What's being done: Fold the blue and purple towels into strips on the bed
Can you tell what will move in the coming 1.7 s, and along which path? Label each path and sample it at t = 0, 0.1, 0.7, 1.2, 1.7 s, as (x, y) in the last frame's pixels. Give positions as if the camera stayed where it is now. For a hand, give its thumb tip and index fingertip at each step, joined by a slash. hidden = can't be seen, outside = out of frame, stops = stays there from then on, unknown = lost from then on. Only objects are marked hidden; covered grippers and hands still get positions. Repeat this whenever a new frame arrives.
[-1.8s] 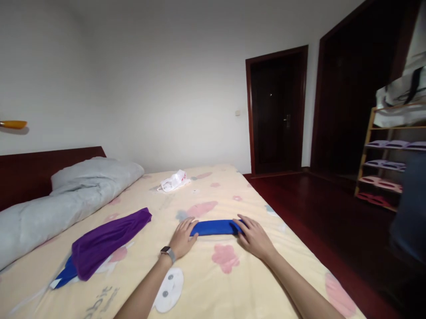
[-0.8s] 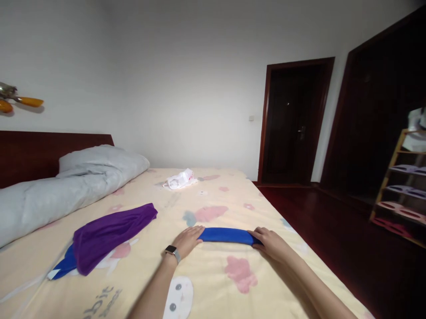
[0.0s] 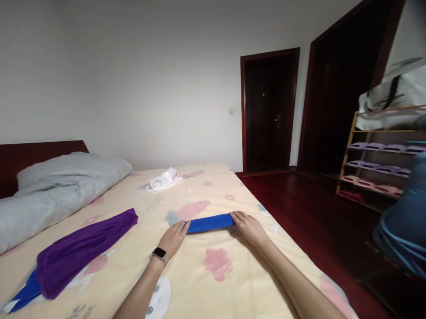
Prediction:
folded blue towel: (210, 223) (214, 216) (233, 206) (232, 208) (234, 212)
left hand: (179, 232)/(191, 221) (183, 225)/(194, 214) (207, 215)/(217, 207) (210, 218)/(212, 207) (131, 248)/(133, 237)
right hand: (241, 223)/(229, 214) (246, 217)/(234, 206) (257, 210)/(252, 202) (256, 210)/(253, 202) (267, 215)/(262, 204)

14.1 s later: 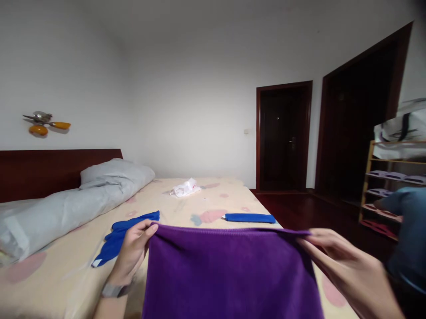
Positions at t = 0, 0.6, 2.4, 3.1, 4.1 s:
purple towel: (230, 282) (223, 276) (223, 264) (225, 275) (223, 274)
left hand: (161, 224)/(160, 224) (191, 224)/(189, 229) unknown

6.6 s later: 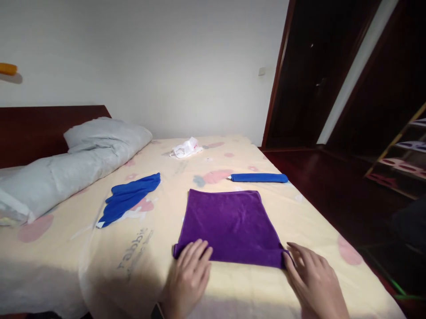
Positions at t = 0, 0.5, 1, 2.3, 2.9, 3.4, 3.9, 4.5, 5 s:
purple towel: (228, 227) (227, 233) (226, 240) (230, 232) (226, 227) (227, 231) (227, 230) (226, 228) (226, 222)
left hand: (205, 266)/(211, 249) (209, 266)/(210, 256) (188, 284)/(198, 276) (177, 246)/(177, 239) unknown
right hand: (285, 261)/(286, 247) (256, 275)/(254, 264) (285, 290)/(272, 276) unknown

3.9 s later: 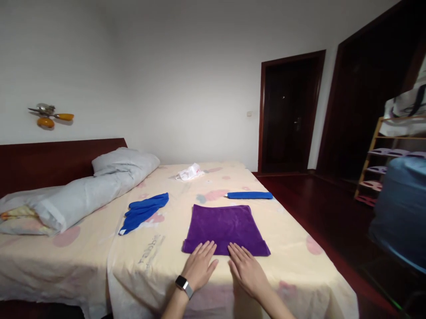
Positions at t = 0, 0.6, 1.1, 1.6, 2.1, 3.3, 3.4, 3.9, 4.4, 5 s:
purple towel: (224, 229) (224, 229) (223, 224) (222, 222) (223, 225) (221, 222) (222, 221) (223, 218) stops
left hand: (217, 261)/(218, 244) (188, 254)/(196, 243) (189, 238)/(190, 237) (190, 231)/(189, 225) (191, 230)/(193, 226) (191, 235)/(197, 230) (192, 231)/(195, 229) (193, 221)/(191, 214) (213, 224)/(216, 214) (211, 229)/(215, 217)
right hand: (231, 262)/(226, 247) (265, 257)/(259, 244) (262, 237)/(259, 240) (255, 231)/(255, 225) (255, 232)/(253, 230) (255, 236)/(247, 230) (253, 231)/(247, 231) (253, 220)/(251, 220) (235, 224)/(230, 212) (242, 229)/(236, 218)

